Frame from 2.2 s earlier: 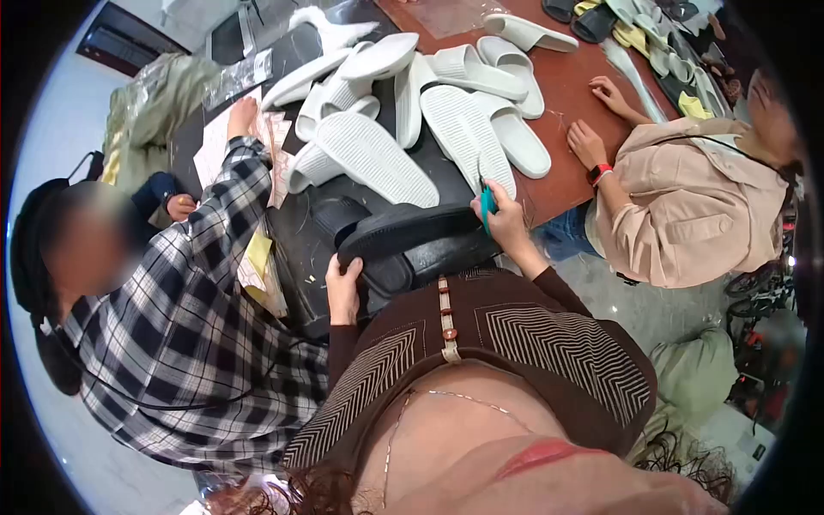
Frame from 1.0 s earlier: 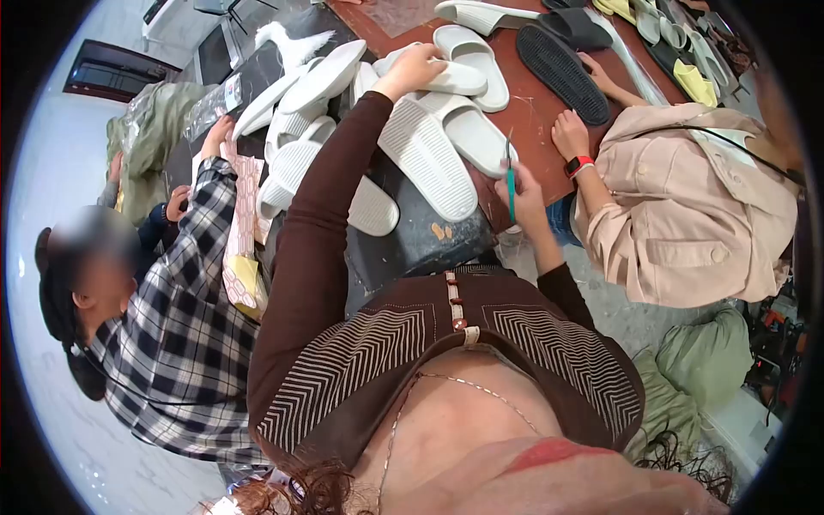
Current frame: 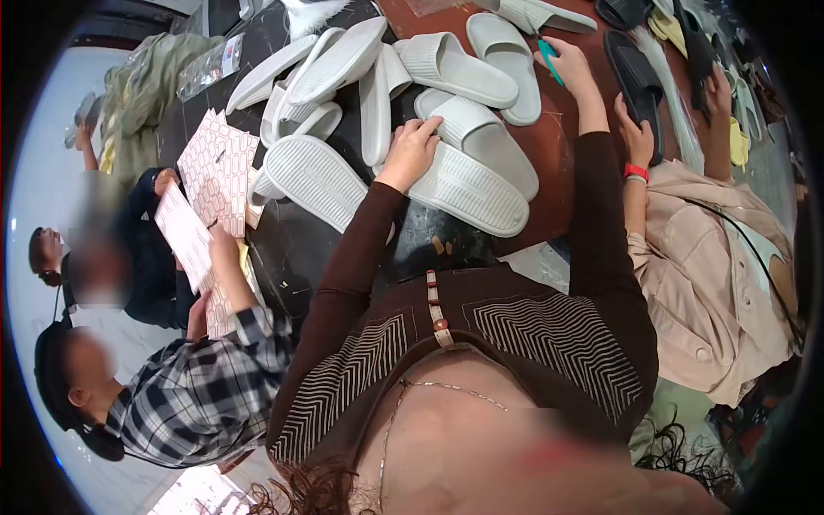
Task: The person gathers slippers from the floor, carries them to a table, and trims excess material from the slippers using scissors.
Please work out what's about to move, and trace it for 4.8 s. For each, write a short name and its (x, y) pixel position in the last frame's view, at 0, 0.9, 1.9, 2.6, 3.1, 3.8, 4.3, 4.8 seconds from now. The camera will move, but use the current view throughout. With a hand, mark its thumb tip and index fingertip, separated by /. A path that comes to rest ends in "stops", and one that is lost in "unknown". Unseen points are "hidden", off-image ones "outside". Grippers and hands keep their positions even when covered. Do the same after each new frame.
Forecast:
teal-handled scissors: (547, 55) (443, 100) (528, 61) (498, 174) (444, 193) (549, 167) (556, 142) (559, 150)
black slipper: (695, 58) (695, 58) (695, 58) (695, 58) (695, 58) (695, 58) (526, 91) (536, 100)
white ribbed slipper: (461, 187) (442, 191) (448, 187) (450, 206) (438, 207) (460, 209) stops
white ribbed slipper: (482, 139) (482, 139) (482, 139) (456, 142) (452, 154) stops
white ribbed slipper: (506, 64) (506, 64) (477, 23) hidden hidden hidden hidden hidden
white ribbed slipper: (380, 103) (348, 105) (366, 103) stops
left hand: (435, 140)/(439, 120) (378, 103)/(360, 80) (418, 144)/(413, 130) (427, 154)/(415, 130) (388, 192)/(379, 175) (492, 140)/(493, 126) (481, 136)/(480, 126) (477, 137)/(482, 129)
right hand: (535, 55)/(541, 38) (430, 105)/(440, 112) (521, 61)/(533, 52) (486, 174)/(496, 151) (453, 199)/(450, 172) (564, 169)/(552, 139) (557, 132)/(540, 112) (564, 151)/(550, 132)

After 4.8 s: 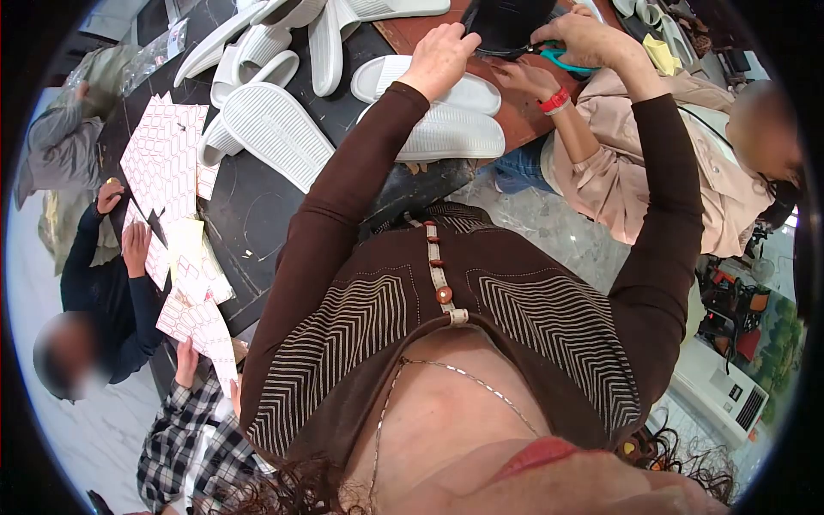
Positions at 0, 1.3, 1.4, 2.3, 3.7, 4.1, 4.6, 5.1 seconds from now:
teal-handled scissors: (547, 53) (544, 61) (543, 61) (544, 78) (407, 148) (417, 130) (423, 128) (420, 77)
black slipper: (506, 26) (514, 26) (513, 26) (595, 43) stops
white ribbed slipper: (444, 134) (444, 134) (444, 134) (444, 134) (435, 198) (423, 192) (362, 193) (305, 203)
white ribbed slipper: (425, 85) (425, 85) (425, 85) (431, 86) (412, 139) (398, 144) (408, 126) (391, 101)
left hand: (466, 50)/(472, 42) (464, 54)/(475, 46) (464, 54)/(475, 46) (379, 65)/(377, 60) (384, 230)/(387, 210) (366, 215)/(367, 197) (304, 243)/(303, 227) (270, 261)/(268, 246)
right hand: (553, 52)/(537, 40) (553, 63)/(535, 51) (552, 64)/(535, 53) (533, 88)/(528, 54) (411, 165)/(401, 159) (420, 135)/(408, 110) (415, 136)/(422, 109) (414, 83)/(414, 62)

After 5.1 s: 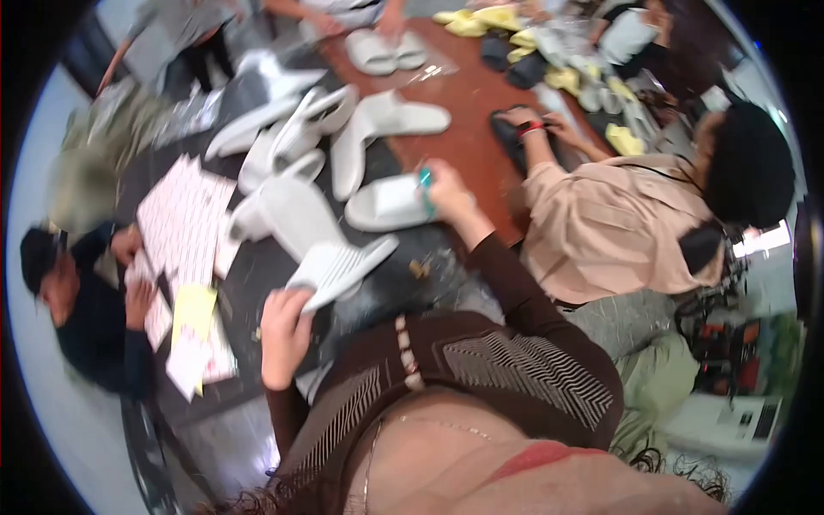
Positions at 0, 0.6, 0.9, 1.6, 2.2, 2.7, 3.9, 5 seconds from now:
teal-handled scissors: (425, 182) (488, 120) (448, 193) (430, 175) (427, 240) (445, 238) (388, 252) (353, 209)
white ribbed slipper: (340, 270) (443, 163) (395, 225) (346, 245) (318, 182) (387, 181) (469, 138) (469, 138)
white ribbed slipper: (402, 202) (410, 213) (434, 166) (422, 189) (409, 223) (427, 236) (471, 159) (471, 159)
white ribbed slipper: (304, 219) (304, 219) (304, 219) (304, 219) (304, 219) (304, 219) (334, 240) (308, 259)
white ribbed slipper: (255, 214) (255, 214) (255, 214) (255, 214) (255, 214) (255, 214) (274, 218) (290, 192)
left hand: (308, 312)/(311, 296) (403, 249)/(412, 231) (366, 234)/(388, 228) (310, 273)/(301, 247) (284, 164)/(292, 159) (338, 144)/(345, 145) (278, 232)/(271, 235) (249, 225)/(258, 214)
right hand: (420, 186)/(421, 169) (476, 136)/(469, 110) (439, 203)/(433, 178) (422, 177)/(430, 162) (438, 246)/(421, 230) (448, 244)/(436, 226) (378, 255)/(381, 239) (366, 215)/(344, 194)

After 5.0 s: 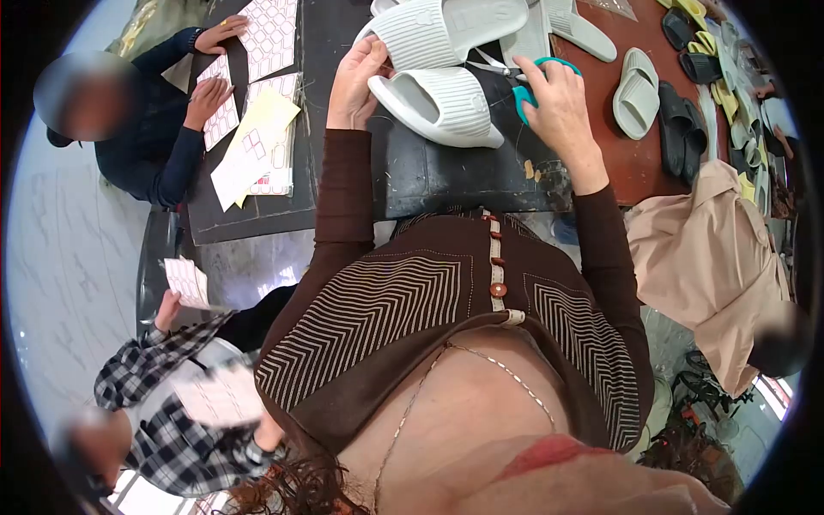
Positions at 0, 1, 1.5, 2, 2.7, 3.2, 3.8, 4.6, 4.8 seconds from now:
teal-handled scissors: (519, 81) (427, 118) (417, 105) (451, 108) (512, 146) (522, 148) (467, 132) (606, 172) (615, 164)
white ribbed slipper: (438, 107) (422, 134) (437, 132) (448, 142) (495, 147) (492, 147) (489, 159) (586, 170) (593, 164)
white ribbed slipper: (440, 28) (410, 74) (410, 74) (410, 74) (421, 71) (398, 103) (440, 101) (590, 100) (605, 100)
left hand: (380, 42)/(394, 34) (354, 125)/(355, 117) (383, 147)/(376, 135) (397, 159)/(394, 149) (394, 99)/(387, 87) (347, 106)/(349, 92) (403, 80)/(407, 72) outside outside
right hand: (528, 95)/(519, 60) (442, 113)/(429, 100) (422, 97)/(416, 96) (443, 121)/(438, 99) (503, 151)/(519, 135) (504, 156)/(518, 132) (476, 147)/(459, 122) (603, 181)/(607, 153) (615, 172)/(619, 146)

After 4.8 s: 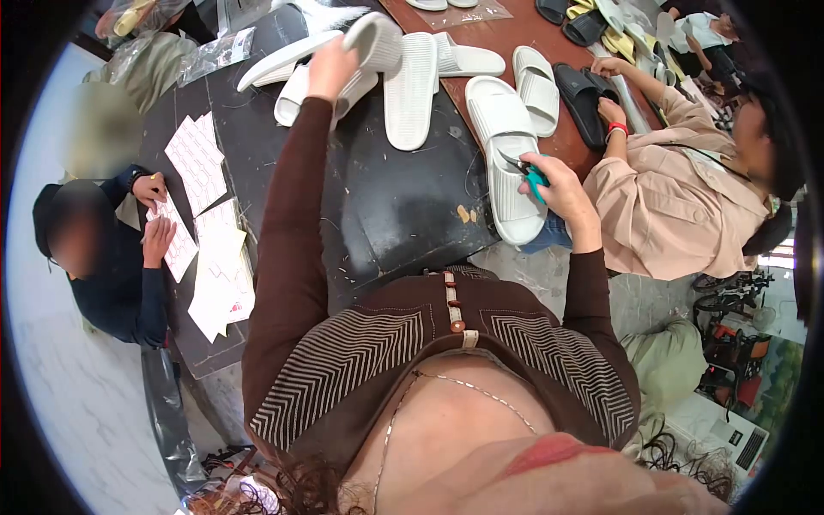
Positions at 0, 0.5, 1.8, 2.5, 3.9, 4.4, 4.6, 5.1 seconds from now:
teal-handled scissors: (529, 175) (466, 138) (445, 41) (462, 85) (497, 179) (455, 157) (457, 132) (397, 238)
white ribbed slipper: (514, 183) (469, 150) (475, 145) stops
white ribbed slipper: (500, 120) (458, 94) (401, 143) stops
white ribbed slipper: (466, 59) (466, 59) (437, 56) (444, 135) (459, 76) stops
white ribbed slipper: (411, 90) (411, 90) (378, 144) (371, 137) (445, 53) stops
white ribbed slipper: (371, 42) (282, 135) (278, 157) (278, 157) (278, 157) (278, 157) (320, 179) (332, 183)
white ribbed slipper: (303, 94) (317, 183) (317, 183) (317, 183) (317, 183) (338, 170) (367, 161) (370, 167)
left hand: (352, 49)/(348, 42) (237, 159)/(217, 155) (375, 156)/(373, 156) (376, 171)/(371, 155) (300, 167)/(288, 161) (336, 208)/(333, 199) (374, 214)/(372, 202) (323, 193)/(304, 173)
right hand: (533, 182)/(526, 157) (470, 148)/(462, 126) (436, 42)/(446, 35) (468, 115)/(435, 74) (480, 187)/(479, 163) (447, 161)/(456, 138) (444, 142)/(447, 120) (390, 245)/(385, 244)

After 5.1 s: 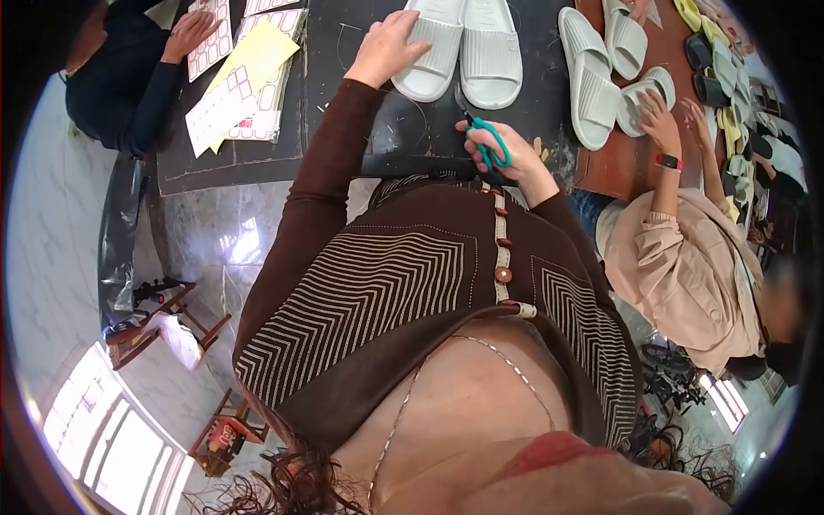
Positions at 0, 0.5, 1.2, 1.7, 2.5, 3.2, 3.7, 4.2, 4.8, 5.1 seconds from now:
teal-handled scissors: (479, 130) (477, 123) (518, 92) (531, 86) (587, 59) (551, 69) (530, 87) (542, 84) (551, 130) (532, 134)
white ribbed slipper: (430, 42) (427, 44) (427, 31) (423, 38) (429, 65) (421, 92) (399, 83) (395, 82) outside (572, 12)
white ribbed slipper: (491, 49) (491, 49) (487, 34) (488, 32) (520, 4) (507, 76) (483, 86) (487, 88) outside (619, 15)
left hand: (424, 44)/(416, 13) (425, 37)/(416, 12) (414, 76)/(407, 22) (485, 48)/(486, 21) (440, 72)/(437, 54) (428, 91)/(437, 87) (344, 73)/(355, 74) (358, 85)/(361, 70) (380, 7)/outside outside
right hand: (471, 132)/(461, 128) (466, 118)/(459, 118) (513, 74)/(514, 74) (524, 72)/(528, 72) (573, 50)/(597, 40) (536, 72)/(544, 48) (515, 87)/(518, 68) (527, 80)/(527, 63) (540, 120)/(550, 107) (520, 129)/(534, 113)

